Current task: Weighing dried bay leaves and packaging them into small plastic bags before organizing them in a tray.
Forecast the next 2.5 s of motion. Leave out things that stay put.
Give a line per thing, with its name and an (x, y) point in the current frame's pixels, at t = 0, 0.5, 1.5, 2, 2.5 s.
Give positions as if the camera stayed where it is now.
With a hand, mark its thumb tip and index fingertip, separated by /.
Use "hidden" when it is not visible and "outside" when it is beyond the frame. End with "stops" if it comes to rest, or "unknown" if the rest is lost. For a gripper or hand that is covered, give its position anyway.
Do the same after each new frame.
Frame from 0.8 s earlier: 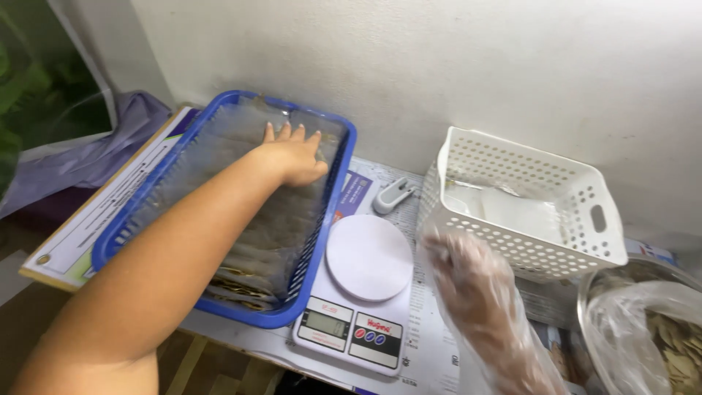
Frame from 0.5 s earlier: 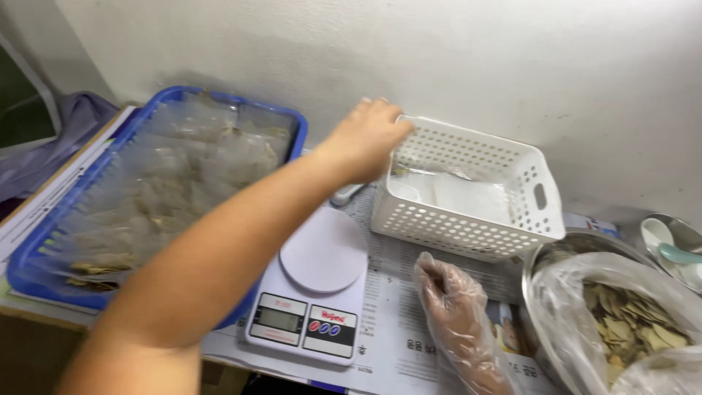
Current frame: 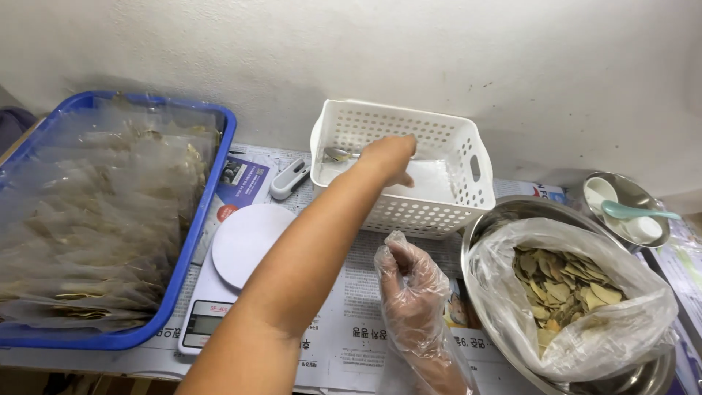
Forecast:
small clear empty plastic bag: hidden (414, 175) (444, 119) (516, 181) (518, 219)
left hand: (410, 188)/(406, 158) (404, 176)/(400, 167) (447, 122)/(464, 128) (471, 196)/(472, 171) (467, 219)/(465, 233)
right hand: (384, 259)/(391, 245) (389, 252)/(394, 240) (463, 235)/(446, 239) (566, 221)/(550, 254) (587, 237)/(576, 252)

